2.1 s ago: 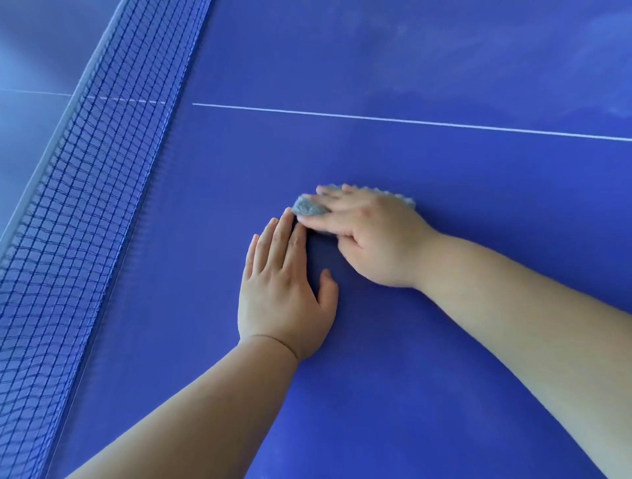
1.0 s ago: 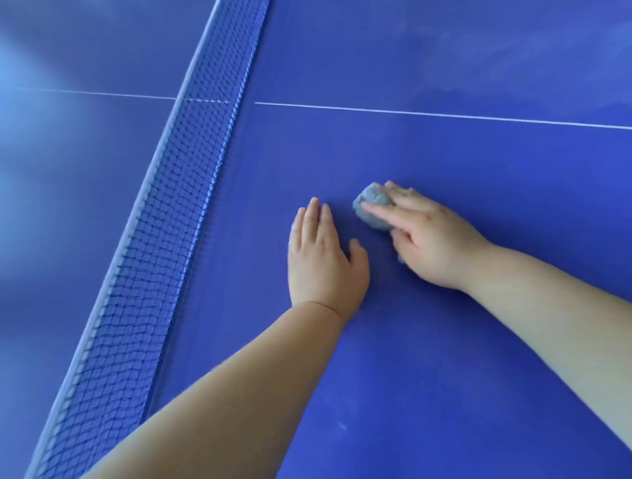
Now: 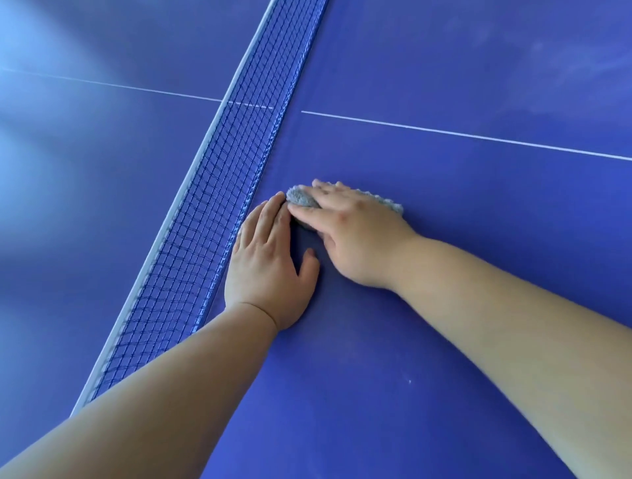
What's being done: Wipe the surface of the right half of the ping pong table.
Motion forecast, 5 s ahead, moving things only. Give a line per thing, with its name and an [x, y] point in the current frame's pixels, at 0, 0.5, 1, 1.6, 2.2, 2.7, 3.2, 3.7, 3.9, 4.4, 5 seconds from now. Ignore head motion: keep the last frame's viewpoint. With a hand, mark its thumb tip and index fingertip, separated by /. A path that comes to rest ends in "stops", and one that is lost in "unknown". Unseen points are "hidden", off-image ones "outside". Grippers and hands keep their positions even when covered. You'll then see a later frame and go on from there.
gray cleaning cloth: [321, 202] [306, 194] [270, 177] [307, 122] [281, 192] [281, 181] [320, 191] [375, 199] [342, 354] [331, 428] [338, 473]
left hand: [309, 249]/[288, 200] [304, 244]/[268, 196] [304, 243]/[269, 196] [303, 242]/[268, 196] [263, 336]/[234, 286] [257, 336]/[229, 287] [256, 336]/[215, 277] [256, 336]/[214, 276] [256, 336]/[215, 275] [257, 334]/[216, 276] [254, 332]/[217, 281]
right hand: [323, 226]/[288, 200] [318, 213]/[280, 195] [286, 179]/[252, 178] [322, 132]/[297, 103] [254, 222]/[258, 159] [263, 205]/[253, 166] [312, 213]/[292, 179] [377, 211]/[350, 182] [349, 373]/[310, 354] [333, 470]/[296, 433] outside/[318, 454]

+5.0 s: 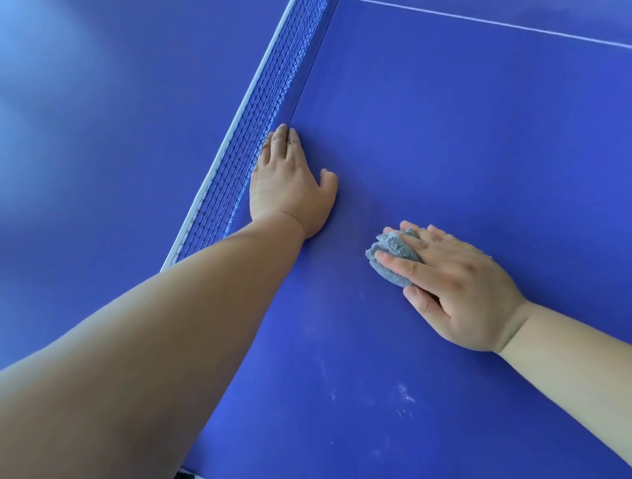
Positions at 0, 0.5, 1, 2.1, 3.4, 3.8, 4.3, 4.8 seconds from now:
gray cleaning cloth: [400, 257] [405, 259] [397, 176] [396, 234] [259, 207] [276, 201] [260, 235] [304, 276]
left hand: [321, 167]/[285, 130] [308, 318]/[273, 263] [308, 312]/[275, 258] [309, 314]/[276, 259] [310, 314]/[270, 260] [249, 386]/[197, 350] [247, 389]/[197, 343] [247, 388]/[198, 344]
right hand: [410, 276]/[383, 246] [409, 285]/[388, 237] [416, 199]/[399, 166] [426, 264]/[392, 223] [278, 222]/[247, 209] [291, 221]/[265, 187] [289, 251]/[249, 230] [342, 285]/[290, 278]

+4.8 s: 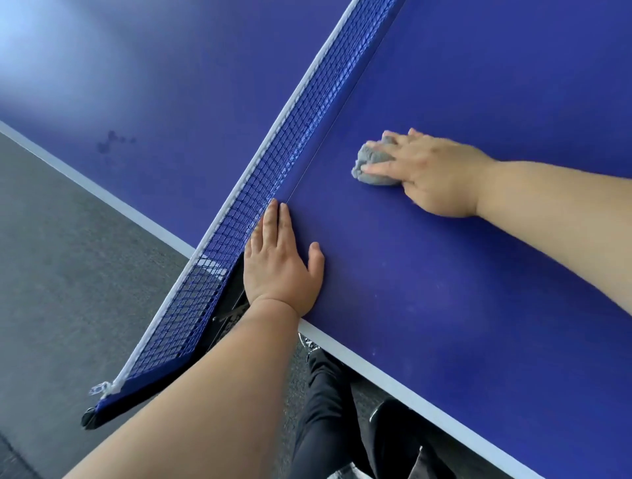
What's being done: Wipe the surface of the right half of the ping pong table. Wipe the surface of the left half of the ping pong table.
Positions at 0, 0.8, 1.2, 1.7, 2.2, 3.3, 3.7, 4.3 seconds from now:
gray cleaning cloth: [377, 164] [387, 309] [438, 249] [422, 254] [361, 213] [298, 237] [262, 347] outside
left hand: [314, 244]/[280, 207] [313, 244]/[283, 206] [313, 245]/[290, 205] [315, 299]/[308, 257] [256, 351]/[257, 329] [242, 354]/[238, 338] [224, 374]/[219, 362] outside
right hand: [409, 176]/[364, 164] [405, 337]/[373, 307] [449, 283]/[429, 233] [421, 290]/[412, 241] [360, 243]/[354, 199] [310, 266]/[288, 227] [292, 376]/[253, 348] outside

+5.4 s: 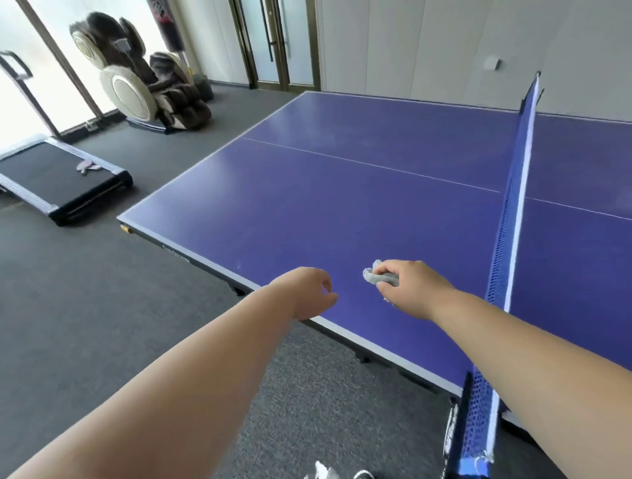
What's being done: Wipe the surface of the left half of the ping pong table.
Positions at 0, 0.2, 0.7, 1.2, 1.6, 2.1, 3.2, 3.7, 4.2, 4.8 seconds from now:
gray cleaning cloth: [380, 277] [390, 259] [411, 223] [426, 228] [453, 216] [482, 207] [476, 186] [472, 189] [469, 201] [464, 213]
left hand: [334, 293]/[328, 293] [342, 264]/[337, 264] [367, 219]/[365, 221] [376, 213]/[375, 215] [410, 203]/[408, 202] [432, 201]/[428, 192] stops
right hand: [378, 280]/[373, 279] [390, 264]/[385, 263] [407, 223]/[408, 226] [424, 229]/[424, 227] [452, 219]/[450, 216] [471, 216]/[482, 205] [463, 192]/[486, 181] [469, 192]/[471, 186] [462, 210]/[464, 197] [459, 225]/[452, 210]

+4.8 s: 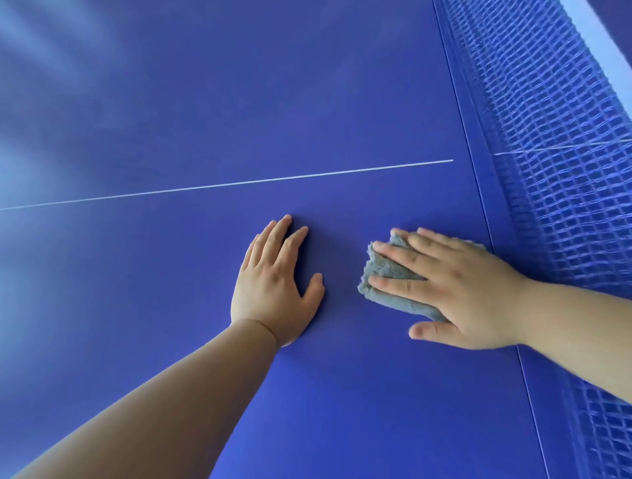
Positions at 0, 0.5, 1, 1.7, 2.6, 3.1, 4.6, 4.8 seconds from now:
gray cleaning cloth: [403, 277] [418, 319] [430, 365] [434, 353] [429, 434] outside outside outside
left hand: [315, 272]/[300, 229] [315, 272]/[299, 228] [316, 274]/[299, 229] [336, 421]/[308, 361] [344, 427]/[314, 361] [345, 427]/[314, 361] [338, 423]/[314, 362] [341, 440]/[321, 379]
right hand: [407, 322]/[374, 271] [422, 366]/[387, 312] [420, 413]/[396, 346] [427, 393]/[412, 325] outside/[396, 421] outside outside outside

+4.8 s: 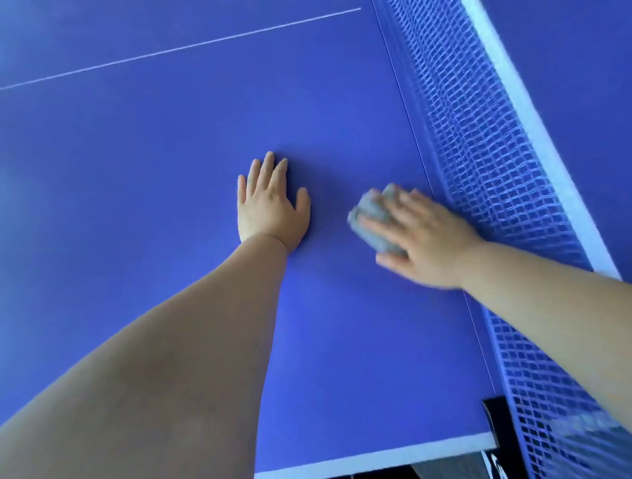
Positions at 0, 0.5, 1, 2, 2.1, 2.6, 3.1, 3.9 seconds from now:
gray cleaning cloth: [379, 219] [381, 258] [395, 292] [366, 387] [404, 347] [360, 406] [307, 445] [351, 302]
left hand: [298, 190]/[280, 161] [292, 302]/[270, 261] [294, 302]/[271, 261] [295, 303]/[271, 262] [295, 303]/[271, 262] [292, 316]/[277, 276] [210, 408]/[181, 363] [213, 403]/[182, 360]
right hand: [379, 254]/[361, 210] [383, 295]/[362, 246] [398, 330]/[375, 280] [366, 429]/[351, 374] [396, 379]/[391, 328] [375, 436]/[355, 389] outside/[295, 430] [324, 322]/[343, 274]

